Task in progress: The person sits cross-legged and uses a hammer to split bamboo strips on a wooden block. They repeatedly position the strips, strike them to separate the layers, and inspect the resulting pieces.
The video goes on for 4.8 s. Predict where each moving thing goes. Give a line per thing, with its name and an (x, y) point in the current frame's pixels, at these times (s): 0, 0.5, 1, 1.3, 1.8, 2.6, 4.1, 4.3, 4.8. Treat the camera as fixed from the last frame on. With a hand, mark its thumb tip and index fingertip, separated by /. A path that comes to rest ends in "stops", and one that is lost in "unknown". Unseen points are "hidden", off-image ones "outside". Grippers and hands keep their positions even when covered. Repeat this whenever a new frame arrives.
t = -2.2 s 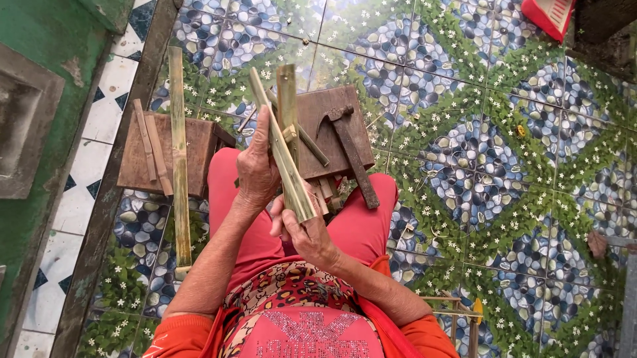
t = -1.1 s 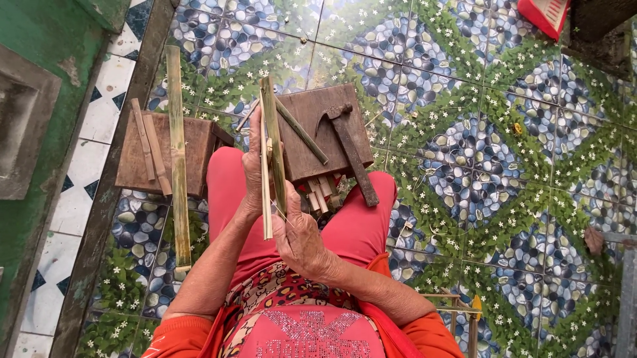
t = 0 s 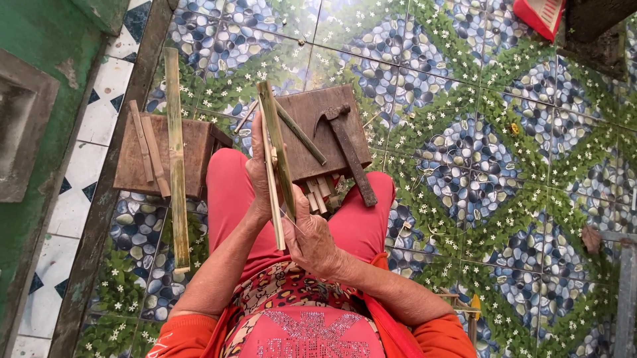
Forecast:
cross of bamboo slats in a split stick: (272, 169) (281, 181) (278, 154) (285, 156) (295, 177) (307, 214) (310, 203) (303, 191) (310, 210)
wide bamboo strip: (278, 147) (285, 149) (282, 132) (291, 127) (303, 147) (304, 185) (311, 164) (304, 153) (313, 186)
left hand: (279, 146)/(261, 120) (279, 153)/(262, 122) (286, 152)/(251, 130) (273, 174)/(283, 161) (302, 187)/(293, 195) (300, 214)/(301, 246) (299, 219)/(308, 254) (288, 211)/(300, 231) (293, 213)/(289, 224)
right hand: (285, 220)/(290, 184) (294, 221)/(298, 189) (295, 212)/(296, 176) (292, 213)/(297, 182) (297, 212)/(302, 206) (318, 235)/(326, 231) (315, 218)/(313, 208) (323, 208)/(319, 223) (338, 218)/(330, 228)

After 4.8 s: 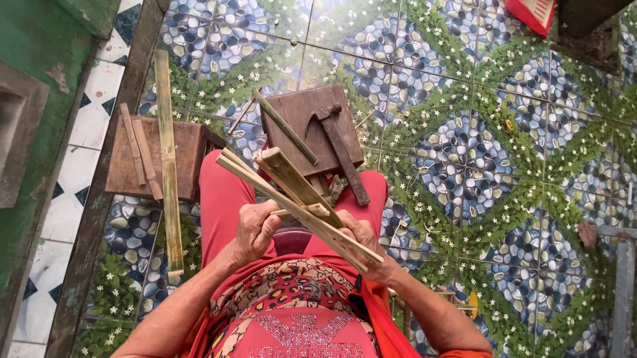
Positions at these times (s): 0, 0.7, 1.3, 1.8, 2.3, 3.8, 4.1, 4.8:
cross of bamboo slats in a split stick: (299, 211) (299, 213) (304, 133) (299, 130) (305, 115) (315, 121) (310, 133) (303, 136)
wide bamboo strip: (302, 187) (302, 200) (309, 111) (301, 86) (309, 68) (322, 106) (315, 115) (304, 114)
left hand: (281, 214)/(278, 226) (279, 215)/(268, 221) (274, 153)/(263, 159) (292, 161)/(294, 185) (301, 172)/(308, 193) (309, 174)/(311, 185) (301, 173)/(306, 192) (293, 175)/(297, 194)
right hand: (327, 218)/(319, 229) (351, 226)/(363, 251) (349, 165)/(348, 191) (322, 162)/(306, 178) (312, 153)/(309, 151) (314, 162)/(322, 149) (304, 162)/(317, 156) (312, 165)/(326, 162)

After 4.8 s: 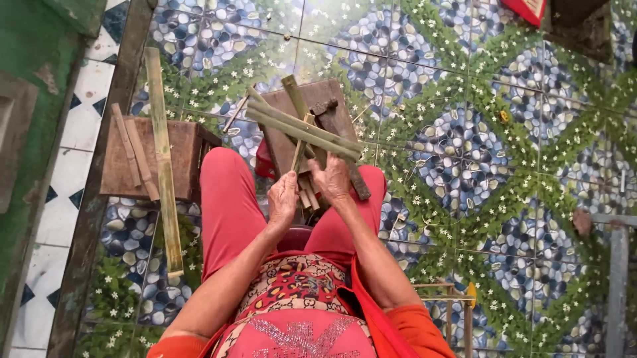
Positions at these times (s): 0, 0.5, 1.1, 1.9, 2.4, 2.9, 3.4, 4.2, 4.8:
cross of bamboo slats in a split stick: (302, 132) (296, 139) (324, 141) (248, 125) (249, 128) (251, 133) (254, 136) (211, 135) (250, 139)
wide bamboo strip: (302, 109) (301, 116) (316, 120) (315, 124) (336, 104) (342, 105) (340, 109) (234, 138) (217, 124)
left hand: (293, 171)/(297, 191) (290, 175)/(297, 196) (308, 182)/(310, 203) (254, 175)/(264, 194) (256, 176)/(261, 196) (253, 183)/(260, 201) (255, 183)/(265, 200) (239, 183)/(241, 182) (262, 185)/(257, 180)
right hand: (311, 161)/(325, 157) (299, 164)/(308, 157) (317, 171)/(318, 164) (333, 158)/(334, 150) (346, 136)/(354, 126) (348, 136)/(357, 122) (352, 140)/(353, 126) (244, 169)/(246, 161) (239, 176)/(242, 163)

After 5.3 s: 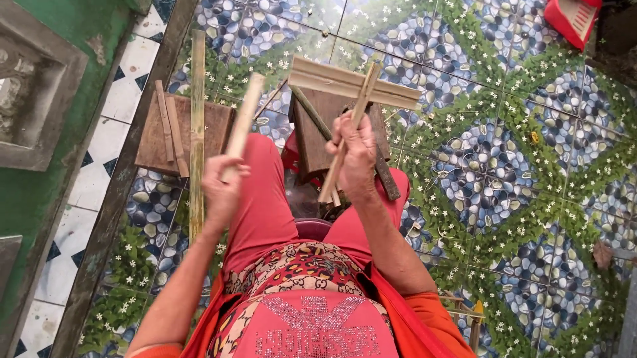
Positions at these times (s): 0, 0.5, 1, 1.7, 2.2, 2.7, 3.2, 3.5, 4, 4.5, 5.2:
cross of bamboo slats in a split stick: (362, 94) (358, 133) (337, 118) (319, 97) (323, 106) (336, 132) (343, 148) stops
wide bamboo strip: (242, 126) (176, 134) stops
claw hammer: (376, 154) (376, 154) (376, 154) (380, 142) (374, 142) (418, 141) (395, 131) (397, 125) (397, 129) stops
left hand: (238, 172)/(241, 161) (181, 165)/(175, 154) (218, 147)/(220, 137) (308, 86)/(308, 94) (303, 47)/(298, 70) (289, 72)/(293, 98) (289, 112)/(299, 127) (316, 135)/(320, 145) (333, 158)/(339, 156) (346, 170)/(341, 159) (339, 169)/(337, 162)
right hand: (348, 118)/(345, 120) (347, 152)/(346, 160) (333, 136)/(326, 136) (359, 162)/(363, 154) (369, 167)/(381, 154) (373, 157)/(382, 157) (355, 152)/(365, 149) stops

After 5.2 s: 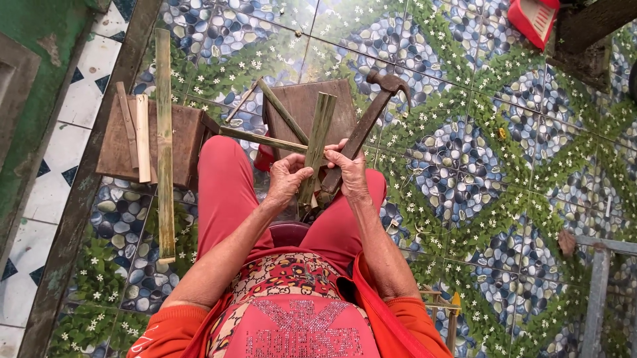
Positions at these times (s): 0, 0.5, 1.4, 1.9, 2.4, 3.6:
cross of bamboo slats in a split stick: (316, 150) (315, 151) (300, 138) (317, 130) stops
claw hammer: (362, 129) (362, 127) (365, 137) (363, 161) (339, 159) (347, 150)
left hand: (315, 169)/(312, 161) (312, 170)/(311, 162) (302, 141)/(301, 138) (314, 130)/(319, 132) (310, 128)/(315, 127) (308, 118)/(314, 120)
right hand: (325, 151)/(338, 145) (323, 152)/(337, 145) (337, 161)/(344, 157) (348, 195)/(353, 194) (333, 192)/(341, 189) (349, 181)/(352, 182)

